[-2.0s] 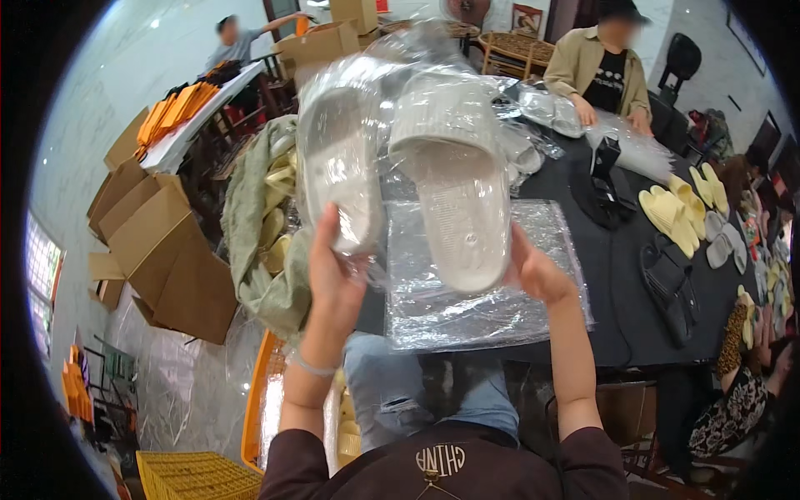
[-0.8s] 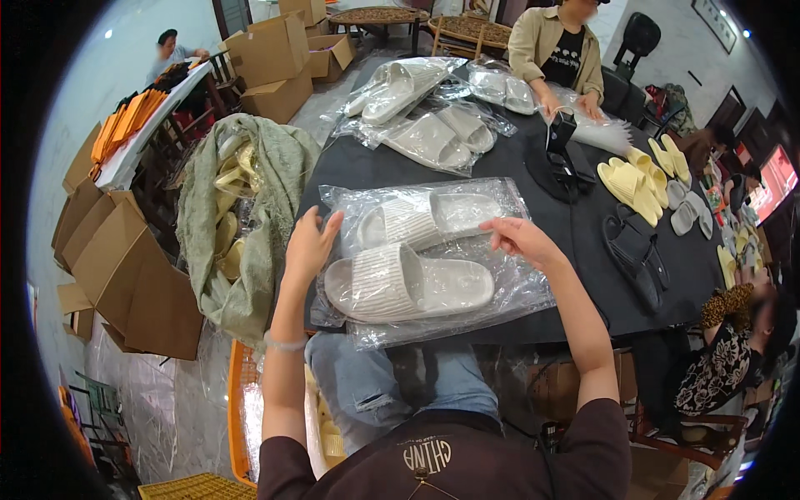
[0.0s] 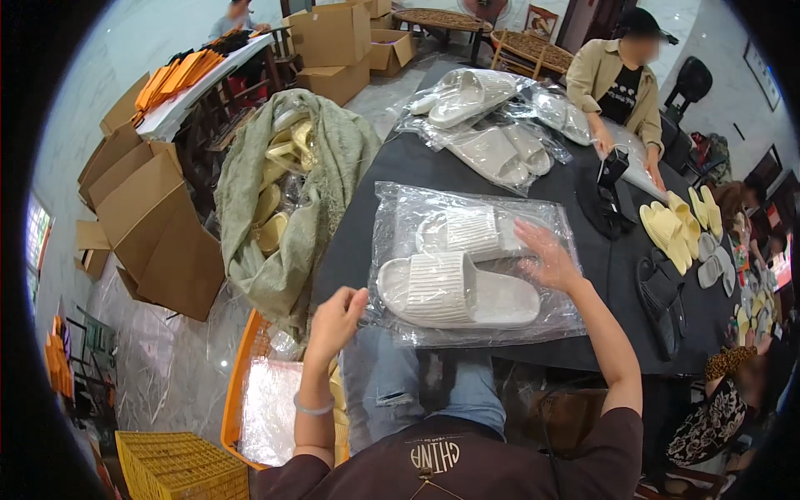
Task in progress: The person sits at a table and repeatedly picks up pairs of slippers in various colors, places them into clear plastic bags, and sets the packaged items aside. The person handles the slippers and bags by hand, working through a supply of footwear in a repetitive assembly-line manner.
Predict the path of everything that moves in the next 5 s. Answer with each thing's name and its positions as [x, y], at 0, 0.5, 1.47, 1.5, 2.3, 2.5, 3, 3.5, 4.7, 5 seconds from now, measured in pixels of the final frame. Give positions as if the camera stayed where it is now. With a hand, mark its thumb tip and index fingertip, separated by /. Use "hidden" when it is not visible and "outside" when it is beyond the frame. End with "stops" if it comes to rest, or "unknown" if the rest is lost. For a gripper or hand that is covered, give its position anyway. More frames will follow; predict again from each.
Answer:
pair of white slippers: [462, 266] [463, 255] [510, 261] [509, 261] [646, 150] [456, 203] [425, 268] [537, 256] stops
clear plastic bag: [465, 260] [469, 254] [487, 270] [495, 273] [495, 273] [495, 273] [522, 260] [470, 272] stops
thin stack of clear plastic bags: [485, 272] [485, 272] [485, 272] [485, 272] [485, 272] [485, 272] [522, 264] [472, 275] stops
left hand: [363, 292]/[357, 304] [378, 297]/[376, 302] [420, 295]/[414, 255] [422, 289]/[415, 246] [427, 260]/[423, 241] [425, 262]/[416, 235] [426, 272]/[418, 237] [431, 262]/[412, 217] [436, 345]/[454, 312] [440, 350]/[454, 310]
right hand: [523, 265]/[518, 235] [473, 257]/[475, 240] [515, 259]/[513, 242] [511, 260]/[509, 242] [667, 157]/[659, 153] [487, 182]/[488, 190] [424, 252]/[437, 253] [541, 238]/[552, 243] [575, 300]/[590, 281] [604, 359]/[615, 345]

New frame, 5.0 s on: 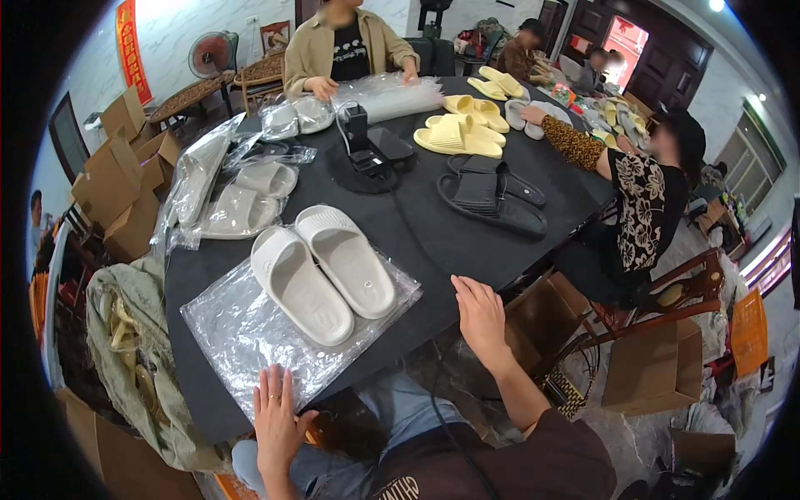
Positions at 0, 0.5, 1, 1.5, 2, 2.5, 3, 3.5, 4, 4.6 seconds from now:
pair of white slippers: [322, 271] [322, 271] [322, 271] [322, 271] [285, 293] [287, 338] stops
clear plastic bag: [281, 327] [281, 327] [281, 327] [281, 327] [291, 325] [301, 281] stops
thin stack of clear plastic bags: [281, 331] [281, 331] [281, 331] [281, 331] [291, 329] [301, 285] stops
left hand: [311, 413]/[288, 375] [448, 419]/[460, 403] [393, 380]/[395, 373] [258, 378]/[234, 342] [270, 378]/[239, 349] [253, 381]/[239, 358] [237, 380]/[229, 360] stops
right hand: [459, 300]/[458, 280] [451, 320]/[452, 305] [459, 319]/[454, 310] [329, 279]/[333, 241] [280, 286]/[297, 280] [274, 339]/[287, 321] stops

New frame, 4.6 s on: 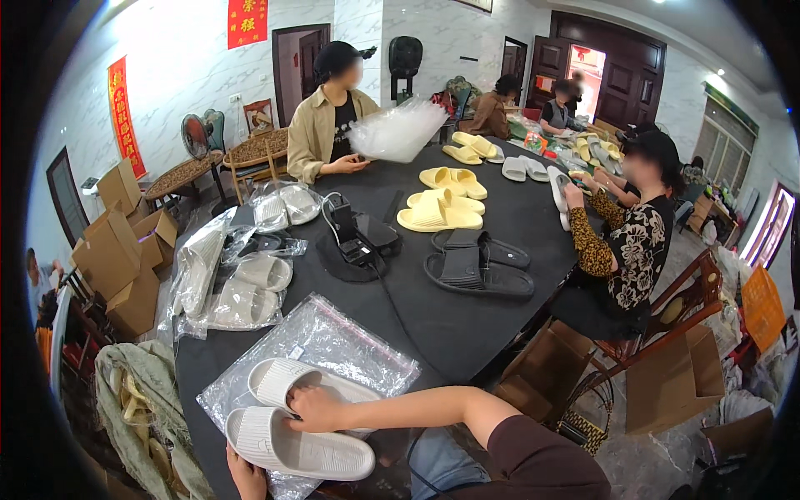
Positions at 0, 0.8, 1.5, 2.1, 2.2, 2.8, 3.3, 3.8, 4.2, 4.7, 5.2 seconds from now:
pair of white slippers: [302, 419] [301, 420] [302, 420] [301, 421] [302, 421] [273, 359] [479, 338] [475, 296] [459, 285] [473, 288] [473, 288]
left hand: [257, 458]/[248, 440] [254, 457]/[245, 438] [257, 460]/[246, 440] [257, 458]/[246, 439] [258, 458]/[245, 438] [273, 456]/[242, 432] unknown
right hand: [289, 424]/[297, 405] [290, 424]/[299, 407] [289, 425]/[298, 407] [291, 425]/[299, 406] [291, 425]/[299, 407] [287, 350]/[285, 335] [484, 328]/[478, 314] [478, 284]/[478, 271] [480, 265]/[482, 253] [378, 302]/[379, 290] [361, 289]/[365, 272]

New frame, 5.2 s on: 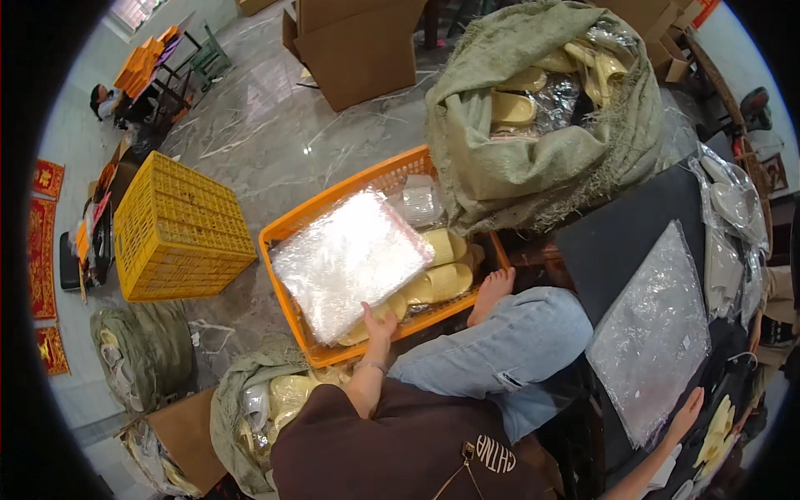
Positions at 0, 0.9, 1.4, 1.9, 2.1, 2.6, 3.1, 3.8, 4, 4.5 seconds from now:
thick stack of clear plastic bags with pink edges: [350, 264] [330, 242] [286, 230] [531, 70] [756, 275] [674, 342] [639, 318] [642, 332] [643, 334] [655, 341]
left hand: [362, 302]/[382, 305] [345, 266]/[343, 262] [266, 250]/[269, 243] unknown
right hand: [697, 392]/[702, 389] [677, 419]/[686, 416] [692, 404]/[699, 397] [731, 406]/[714, 360] [727, 361]/[706, 330] [731, 405]/[729, 382] [684, 376]/[685, 374] [688, 380]/[668, 383] [679, 382]/[667, 383] [691, 396]/[678, 386]

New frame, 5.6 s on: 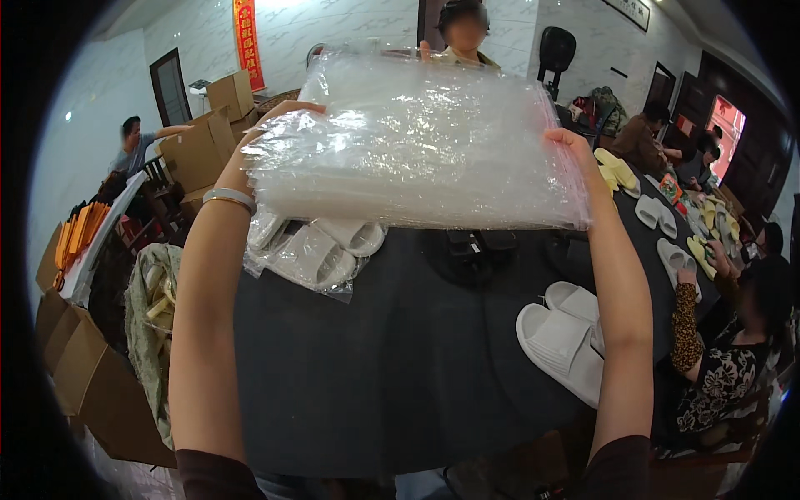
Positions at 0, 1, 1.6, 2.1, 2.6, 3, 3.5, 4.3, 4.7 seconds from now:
thick stack of clear plastic bags with pink edges: [419, 144] [470, 162] stops
left hand: [311, 124]/[321, 110] [364, 64]/[377, 77] [272, 102]/[233, 131] [245, 294]/[174, 321] unknown
right hand: [549, 132]/[536, 135] [604, 114]/[562, 104] [632, 159]/[607, 151] [365, 273]/[402, 217] [275, 403]/[253, 372] [275, 399]/[260, 363] [274, 395]/[265, 357] [276, 395]/[267, 355] [277, 394]/[272, 356]

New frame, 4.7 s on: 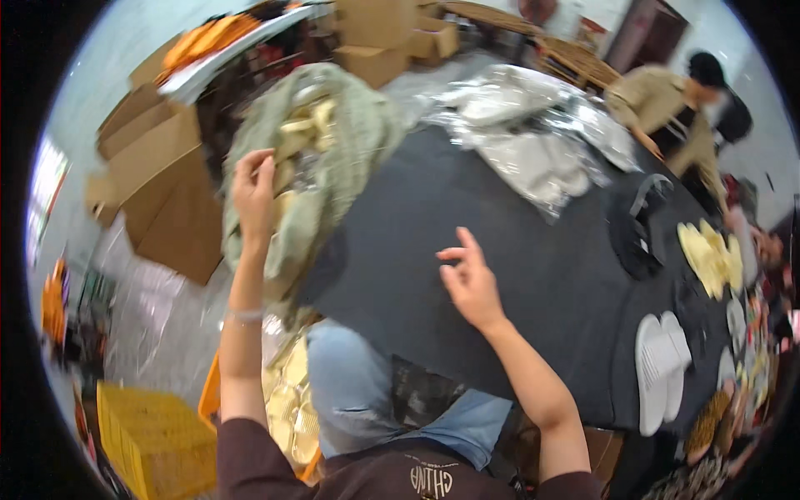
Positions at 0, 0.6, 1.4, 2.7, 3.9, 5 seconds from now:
pair of yellow slippers: hidden hidden [268, 189] [484, 264] [479, 275] [483, 280]
clear plastic bag: hidden hidden [267, 191] [504, 288] [499, 283] [474, 271]
left hand: [263, 162]/[266, 155] [339, 267]/[328, 241] [253, 210]/[257, 202] [403, 251]/[406, 224] [373, 318]/[374, 305] [417, 183]/[415, 169]
right hand: [446, 271]/[460, 232] [451, 268]/[461, 231] [447, 269]/[454, 235] [596, 297]/[563, 303] [570, 304]/[566, 283] [488, 288]/[482, 252]

